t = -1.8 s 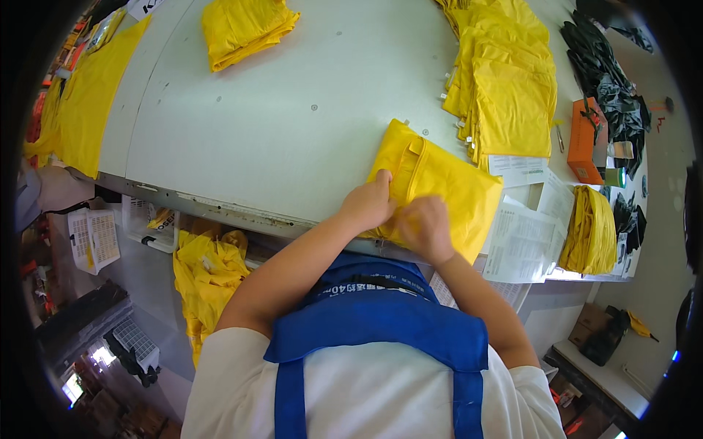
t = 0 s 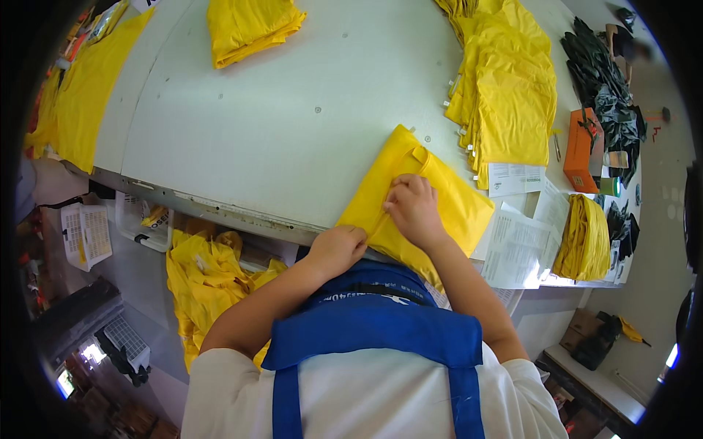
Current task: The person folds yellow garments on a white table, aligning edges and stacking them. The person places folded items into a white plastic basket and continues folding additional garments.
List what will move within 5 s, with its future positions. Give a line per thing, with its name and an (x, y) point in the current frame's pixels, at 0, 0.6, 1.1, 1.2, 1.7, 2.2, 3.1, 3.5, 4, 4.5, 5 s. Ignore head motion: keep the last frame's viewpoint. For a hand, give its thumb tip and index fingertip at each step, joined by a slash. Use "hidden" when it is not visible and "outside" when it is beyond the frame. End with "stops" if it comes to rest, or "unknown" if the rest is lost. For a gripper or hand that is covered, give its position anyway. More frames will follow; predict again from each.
filled yellow zip pouch with printed label: (417, 206) (421, 215) (424, 206) (424, 205) (422, 215) (506, 332) hidden hidden hidden hidden hidden
folded yellow garment: (253, 26) (253, 26) (253, 26) (253, 26) (253, 26) (253, 26) (253, 26) (259, 11) (267, 62) (334, 173) (362, 211)
left hand: (366, 240)/(360, 237) (402, 192)/(382, 174) (401, 190)/(377, 170) (404, 192)/(378, 172) (400, 194)/(381, 176) (475, 382)/(504, 364) (295, 76)/(291, 32) (238, 63)/(248, 31) (263, 127)/(275, 106) (302, 193)/(310, 184) (356, 229)/(360, 226)
right hand: (398, 198)/(402, 187) (416, 182)/(434, 164) (401, 228)/(406, 223) (407, 216)/(413, 212) (426, 165)/(438, 156) (505, 366)/(526, 354) (525, 309)/(525, 312) (493, 234)/(510, 225) (399, 118)/(423, 96) (366, 163)/(375, 139) (376, 234)/(385, 189)

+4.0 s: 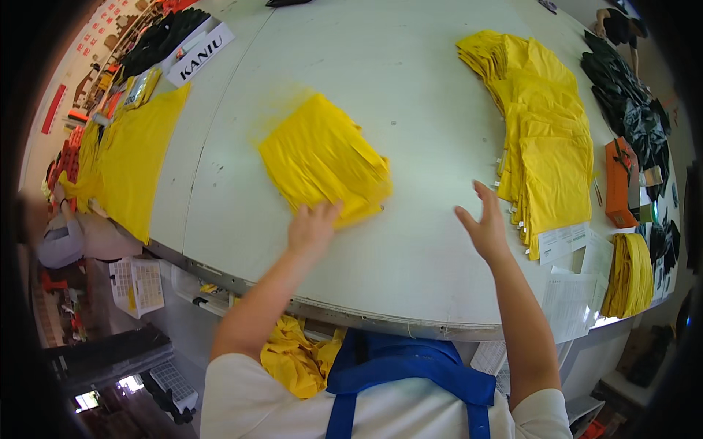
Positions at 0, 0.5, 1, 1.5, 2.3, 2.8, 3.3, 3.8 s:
folded yellow garment: (325, 161) (401, 273) (429, 305) (500, 311) (555, 307) (569, 330) (560, 298) (520, 285)
flat yellow pouch with paper insert: (556, 189) (556, 189) (556, 189) (556, 189) (556, 189) (556, 196) (493, 234) (459, 245)
left hand: (330, 225)/(339, 205) (374, 289)/(379, 277) (423, 314)/(426, 308) (479, 333)/(489, 315) (528, 359)/(526, 310) (530, 248)/(527, 245) (443, 292)/(442, 278) (429, 302)/(421, 266)
right hand: (458, 213)/(477, 186) (432, 261)/(435, 229) (442, 320)/(449, 280) (490, 333)/(514, 305) (529, 326)/(553, 301) (547, 350)/(565, 329) (544, 319)/(565, 292) (515, 300)/(536, 272)

